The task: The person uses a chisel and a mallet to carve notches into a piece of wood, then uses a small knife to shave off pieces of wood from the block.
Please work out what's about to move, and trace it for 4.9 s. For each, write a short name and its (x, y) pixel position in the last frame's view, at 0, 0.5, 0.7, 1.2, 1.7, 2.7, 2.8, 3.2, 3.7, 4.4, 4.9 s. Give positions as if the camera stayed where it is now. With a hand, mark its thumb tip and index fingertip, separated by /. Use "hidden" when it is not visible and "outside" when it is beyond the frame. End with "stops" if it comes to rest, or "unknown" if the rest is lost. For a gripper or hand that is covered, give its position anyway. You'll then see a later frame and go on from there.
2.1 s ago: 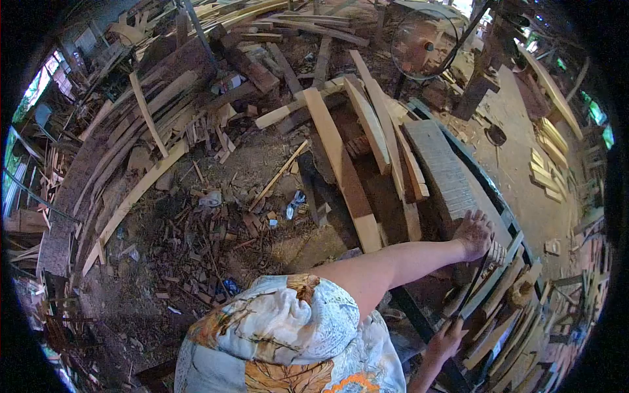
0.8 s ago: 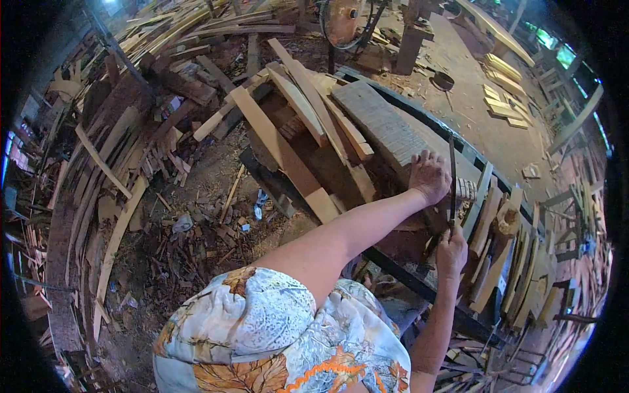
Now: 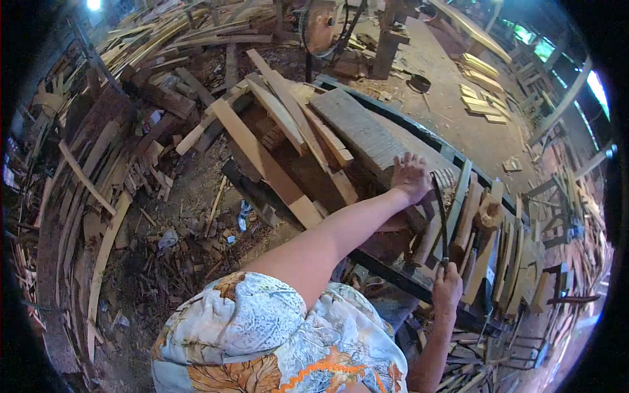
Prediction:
thin hand saw: (443, 224) (435, 229) (437, 227) (435, 231) (469, 207) (440, 223) (442, 205) (440, 211) (443, 183) (442, 202) (442, 182)
small notched wood piece: (439, 179) (443, 188) (443, 186) (444, 187) stops
right hand: (442, 267)/(445, 269) (425, 275)/(428, 269) (426, 272)/(430, 269) (424, 277)/(427, 276) (456, 260)/(456, 261) (430, 264)/(433, 268) (434, 248)/(436, 250) (428, 253)/(432, 254) (436, 224)/(436, 226) (434, 243)/(435, 242) (436, 218)/(435, 220)

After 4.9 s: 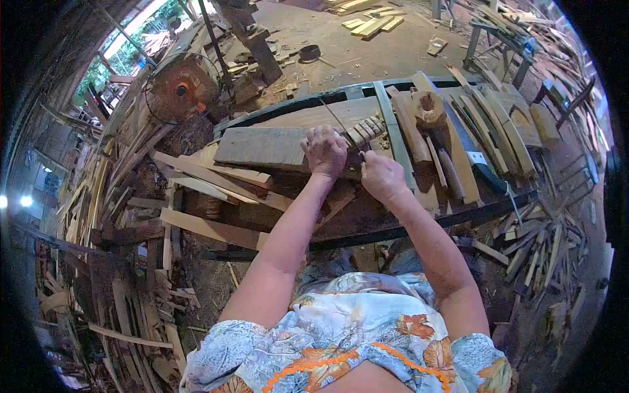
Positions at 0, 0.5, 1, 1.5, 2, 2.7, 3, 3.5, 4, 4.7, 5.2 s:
thin hand saw: (345, 130) (350, 138) (370, 166) (348, 137) (354, 152) (355, 153) (350, 147) (368, 173) (342, 137) (370, 176) (350, 143)
right hand: (367, 163)/(370, 164) (374, 174)/(377, 173) (391, 211)/(399, 210) (371, 182)/(378, 182) (374, 194)/(382, 194) (377, 195)/(381, 194) (375, 188)/(378, 188) (391, 222)/(395, 220) (364, 174)/(368, 173) (395, 226)/(399, 221) (376, 187)/(376, 184)

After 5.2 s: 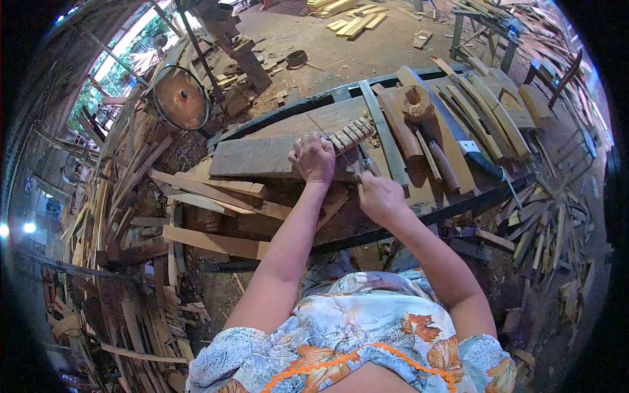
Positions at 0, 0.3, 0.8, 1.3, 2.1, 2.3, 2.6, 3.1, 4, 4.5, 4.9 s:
thin hand saw: (336, 145) (355, 169) (357, 175) (343, 155) (361, 176) (333, 143) (354, 171) (333, 143) (356, 173) (361, 177) (334, 142)
right hand: (366, 186)/(366, 184) (382, 210)/(386, 206) (385, 216)/(387, 213) (369, 194)/(371, 190) (390, 223)/(393, 222) (363, 181)/(365, 180) (378, 214)/(382, 211) (360, 178)/(359, 178) (383, 220)/(386, 216) (388, 224)/(390, 218) (363, 182)/(363, 180)

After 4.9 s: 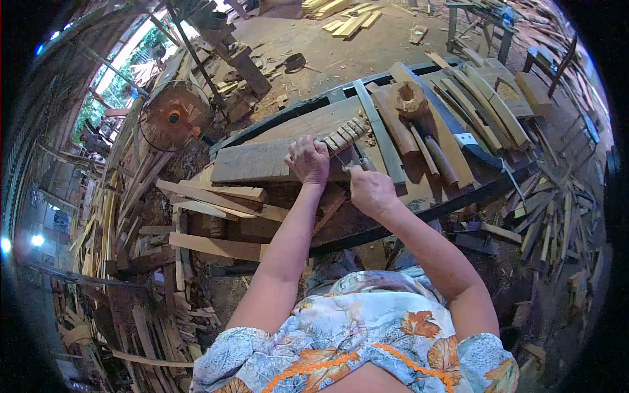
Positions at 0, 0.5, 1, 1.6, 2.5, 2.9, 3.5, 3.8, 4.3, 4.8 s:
thin hand saw: (326, 143) (329, 144) (357, 179) (352, 182) (417, 165) (373, 138) (348, 136) (364, 153) (361, 152) (337, 121)
left hand: (317, 143)/(314, 142) (317, 143)/(313, 144) (318, 142)/(313, 142) (320, 144)/(313, 141) (358, 142)/(342, 125) (339, 141)/(334, 135) (333, 135)/(327, 132) stops
right hand: (357, 181)/(358, 179) (357, 183)/(358, 180) (385, 228)/(392, 225) (371, 228)/(377, 223) (427, 218)/(426, 219) (394, 188)/(399, 187) (373, 176)/(378, 174) (389, 193)/(397, 193) (390, 197)/(390, 194) (361, 156)/(365, 157)

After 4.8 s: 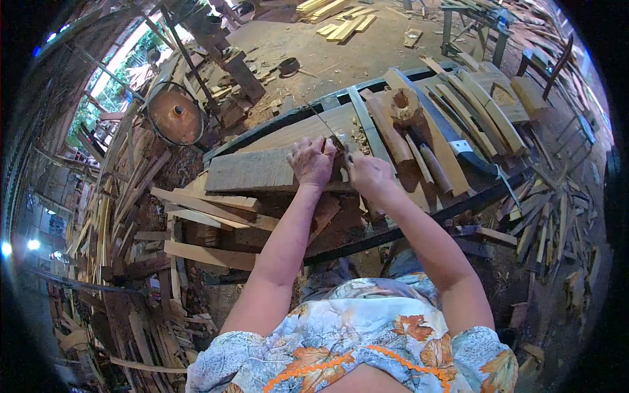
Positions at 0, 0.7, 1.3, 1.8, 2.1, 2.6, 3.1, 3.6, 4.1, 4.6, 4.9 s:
thin hand saw: (330, 131) (339, 140) (334, 134) (335, 134) (354, 158) (331, 128) (337, 139) (360, 168) (357, 165) (334, 136) (359, 167)
right hand: (355, 166)/(359, 167) (366, 181)/(366, 180) (358, 170)/(358, 168) (359, 167)/(358, 167) (379, 203)/(380, 198) (356, 164)/(355, 163) (361, 171)/(363, 170) (385, 211)/(385, 207) (381, 211)/(384, 208) (359, 170)/(359, 167) (384, 212)/(387, 207)

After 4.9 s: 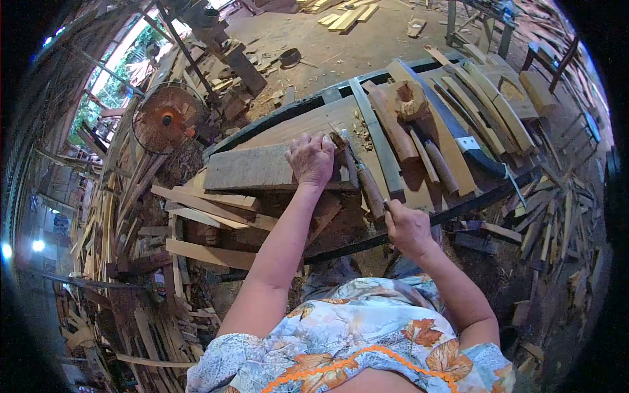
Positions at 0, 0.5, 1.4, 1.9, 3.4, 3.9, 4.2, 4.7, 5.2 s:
thin hand saw: (361, 166) (356, 160) (356, 155) (366, 175) (346, 144) (337, 139) (339, 149) (329, 135) (350, 162)
right hand: (387, 214)/(390, 208) (383, 206)/(382, 199) (384, 199)/(385, 196) (391, 218)/(393, 215) (376, 192)/(382, 189) (361, 180)/(367, 177) (363, 188)/(368, 183) (354, 172)/(357, 169) (377, 206)/(378, 200)

